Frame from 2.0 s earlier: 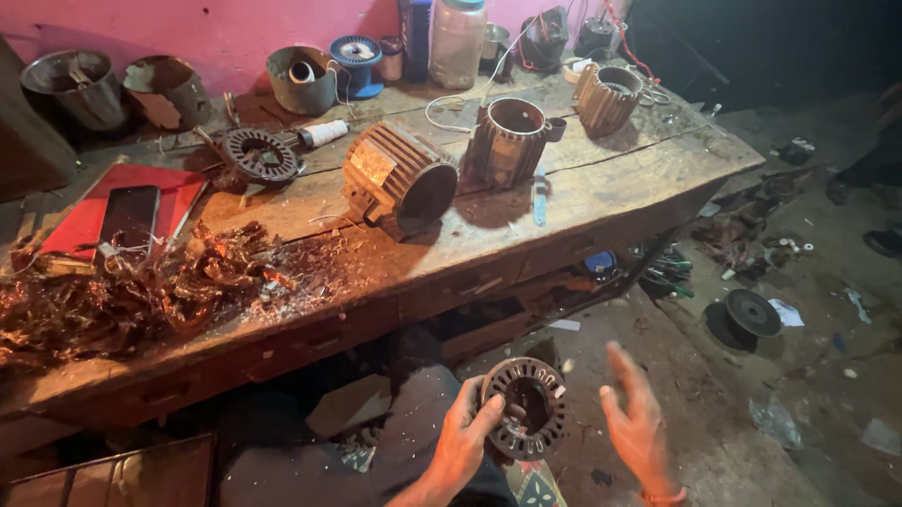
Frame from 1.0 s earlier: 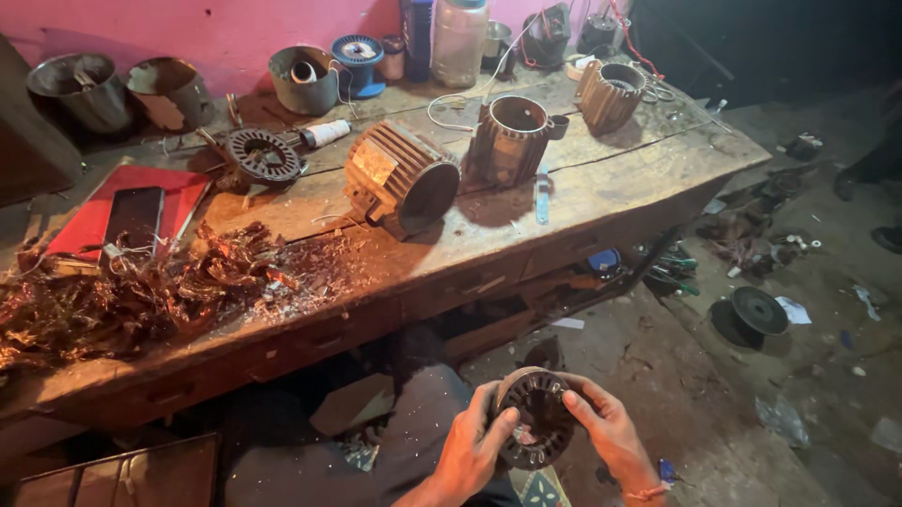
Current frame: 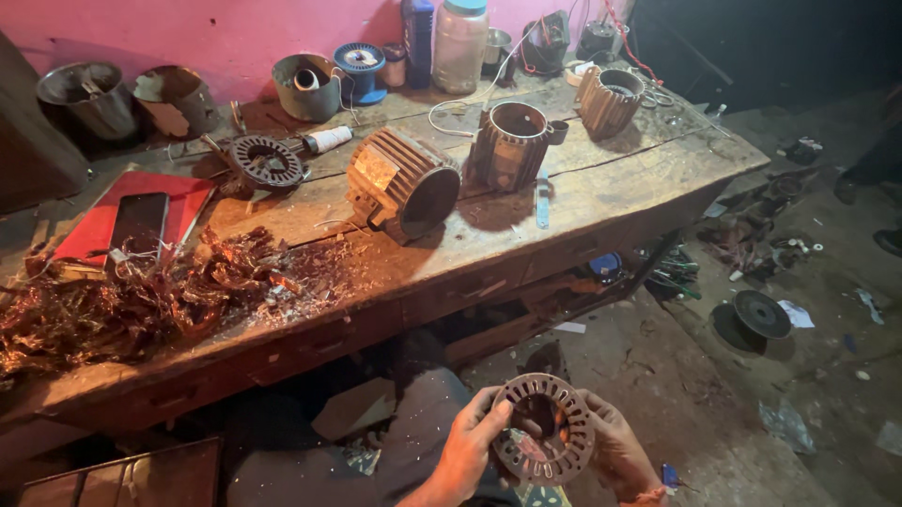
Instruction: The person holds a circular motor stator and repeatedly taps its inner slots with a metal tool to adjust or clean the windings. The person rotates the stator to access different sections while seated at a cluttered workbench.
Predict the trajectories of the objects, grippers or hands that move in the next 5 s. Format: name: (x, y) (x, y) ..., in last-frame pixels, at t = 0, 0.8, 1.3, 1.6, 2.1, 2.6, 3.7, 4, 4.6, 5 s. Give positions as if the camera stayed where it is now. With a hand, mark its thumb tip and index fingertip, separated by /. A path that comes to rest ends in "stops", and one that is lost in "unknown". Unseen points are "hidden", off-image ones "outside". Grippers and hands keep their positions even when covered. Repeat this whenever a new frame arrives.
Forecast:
round slotted metal motor stator: (541, 428) (541, 431) (539, 437) (543, 436) (543, 434) (537, 419) (518, 392) (511, 405) (531, 421) (525, 416)
left hand: (503, 407)/(520, 401) (516, 414)/(520, 395) (517, 419)/(519, 401) (512, 413)/(521, 399) (503, 404)/(522, 401) (501, 406)/(513, 393) (491, 390)/(489, 372) (486, 386)/(475, 382) (505, 404)/(494, 387) (505, 406)/(489, 386)
right hand: (582, 408)/(568, 400) (571, 403)/(556, 395) (569, 410)/(553, 399) (581, 403)/(565, 402) (585, 398)/(559, 405) (585, 391)/(569, 380) (540, 429)/(540, 392) (558, 450)/(532, 415) (574, 430)/(546, 418) (596, 401)/(555, 403)

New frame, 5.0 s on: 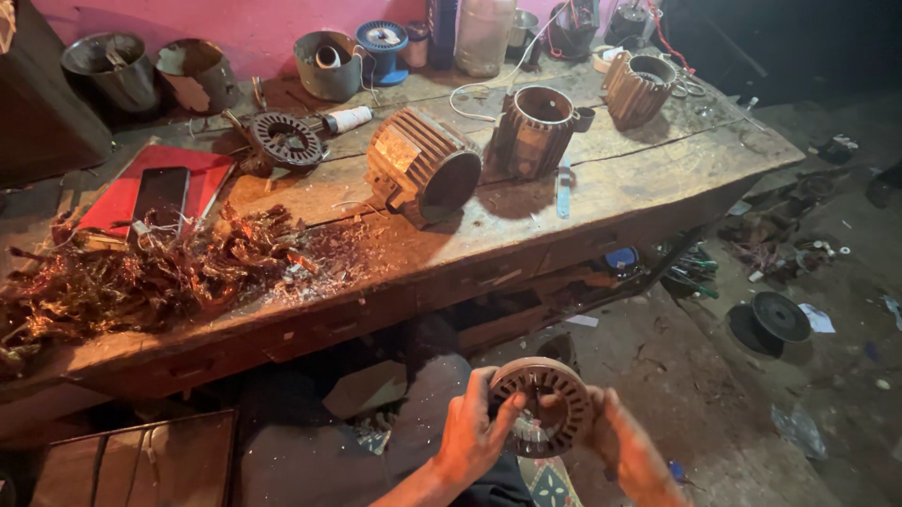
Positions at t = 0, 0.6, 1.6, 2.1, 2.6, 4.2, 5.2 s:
left hand: (519, 396)/(503, 375) (513, 381)/(502, 380) (510, 376)/(513, 360) (524, 435)/(496, 349) (528, 436)/(505, 353) (287, 270)/(282, 248) (502, 388)/(499, 377)
right hand: (612, 396)/(568, 395) (568, 402)/(556, 392) (560, 415)/(552, 388) (565, 410)/(561, 378) (567, 410)/(557, 382) (570, 395)/(567, 371) (550, 429)/(544, 393)

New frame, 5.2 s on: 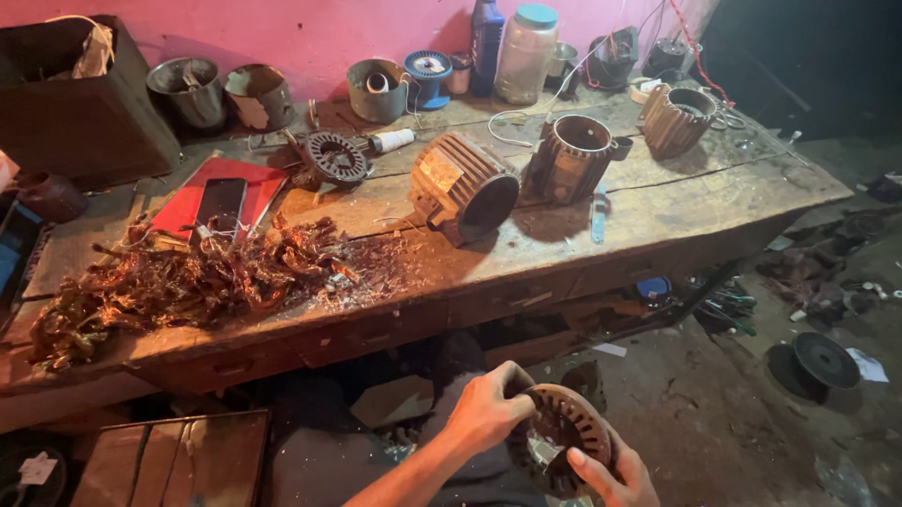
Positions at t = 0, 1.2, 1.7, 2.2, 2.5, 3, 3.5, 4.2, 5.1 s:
round slotted metal motor stator: (560, 439) (585, 433) (582, 415) (575, 411) (575, 412) (586, 372) (578, 336) (572, 286) (652, 337)
left hand: (529, 402)/(527, 392) (549, 403)/(550, 391) (553, 434)/(545, 394) (543, 440)/(527, 376) (545, 434)/(528, 372) (534, 358)/(514, 302) (552, 347)/(522, 280) (469, 360)/(465, 344) (580, 275)/(597, 255)
right hand: (576, 449)/(570, 412) (628, 431)/(585, 408) (609, 424)/(596, 400) (600, 426)/(591, 401) (603, 425)/(592, 405) (629, 348)/(618, 350) (623, 330)/(611, 336) (612, 273)/(601, 282) (698, 326)/(686, 337)

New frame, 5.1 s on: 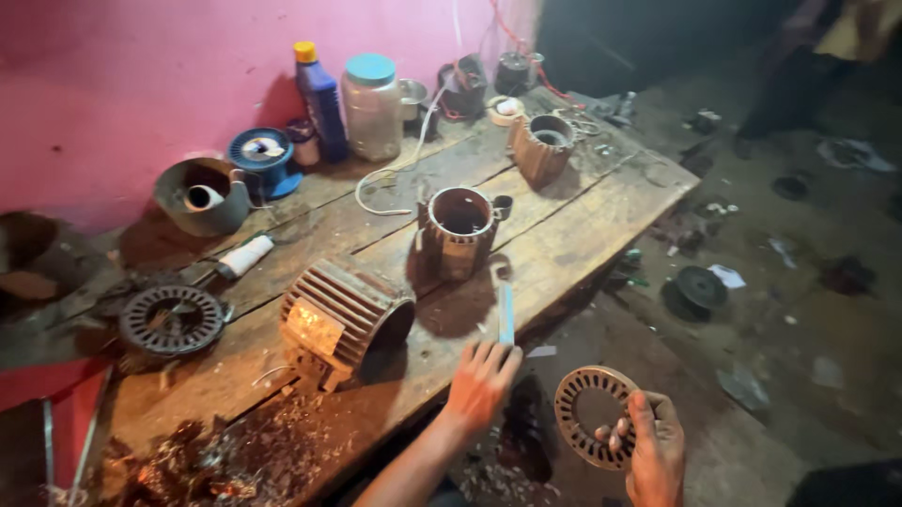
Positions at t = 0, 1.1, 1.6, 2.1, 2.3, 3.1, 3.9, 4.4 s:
round slotted metal motor stator: (599, 417) (400, 449) (323, 497) (300, 483) outside outside outside outside
flat blue hacksaw blade: (506, 313) outside outside outside outside outside outside outside
left hand: (508, 375)/(518, 347) outside outside outside outside outside outside outside
right hand: (640, 397)/(630, 404) (426, 431)/(431, 417) (352, 482)/(359, 460) (334, 462)/(339, 444) (314, 486)/(315, 464) (305, 449)/(301, 452) (319, 436)/(273, 448) (309, 460)/(304, 462)

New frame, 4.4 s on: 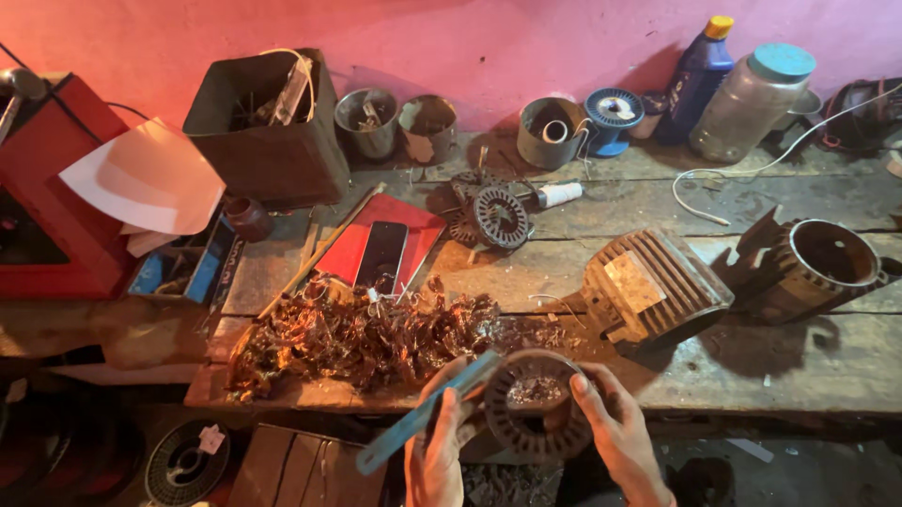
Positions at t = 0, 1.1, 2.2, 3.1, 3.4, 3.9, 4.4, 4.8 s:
round slotted metal motor stator: (538, 406) (531, 376) (522, 395) (526, 215) (535, 228) stops
flat blue hacksaw blade: (428, 411) (416, 402) (413, 408) (405, 423) (389, 437) (459, 350) (561, 274) (574, 275)
left hand: (448, 393)/(460, 364) (421, 392)/(433, 358) (426, 394)/(433, 363) (398, 423)/(401, 391) (381, 435)/(381, 404) (480, 363)/(466, 351) (566, 278)/(553, 279) (611, 403)/(616, 348)
right hand: (579, 381)/(565, 379) (580, 396)/(566, 378) (548, 436)/(554, 391) (531, 237)/(526, 231) (518, 265)/(530, 250) (536, 399)/(543, 367) (554, 432)/(566, 394) (613, 394)/(591, 371)

